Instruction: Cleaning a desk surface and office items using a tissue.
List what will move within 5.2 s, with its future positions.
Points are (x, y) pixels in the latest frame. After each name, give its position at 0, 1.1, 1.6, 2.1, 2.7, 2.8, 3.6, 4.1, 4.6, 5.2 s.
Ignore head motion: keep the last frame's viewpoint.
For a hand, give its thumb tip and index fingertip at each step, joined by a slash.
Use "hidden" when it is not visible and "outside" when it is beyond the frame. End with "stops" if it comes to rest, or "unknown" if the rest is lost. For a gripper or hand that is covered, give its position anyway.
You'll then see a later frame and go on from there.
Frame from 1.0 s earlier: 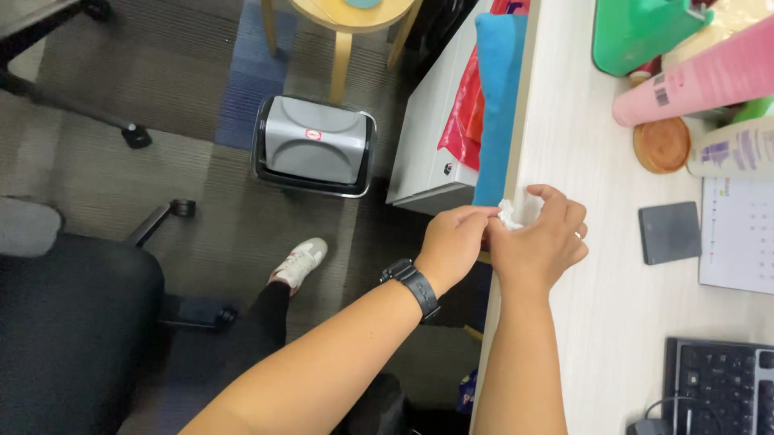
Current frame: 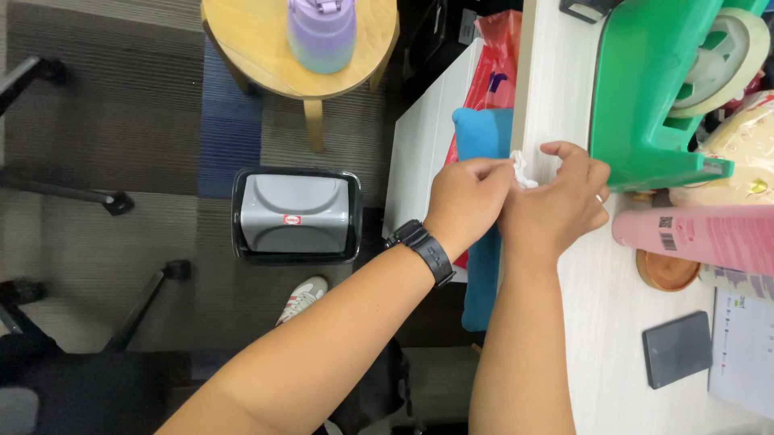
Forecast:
crumpled white tissue: (524, 172) (621, 239) (657, 331) (692, 389) outside outside outside outside outside (412, 424)
left hand: (508, 166)/(513, 169) (573, 146)/(604, 91) (610, 255)/(652, 221) (646, 326)/(688, 307) outside outside outside outside outside (416, 423)/(434, 410)
right hand: (509, 166)/(549, 149) (626, 259)/(624, 245) (658, 348)/(659, 337) (690, 402)/(693, 390) outside outside outside outside outside (411, 429)/(416, 419)

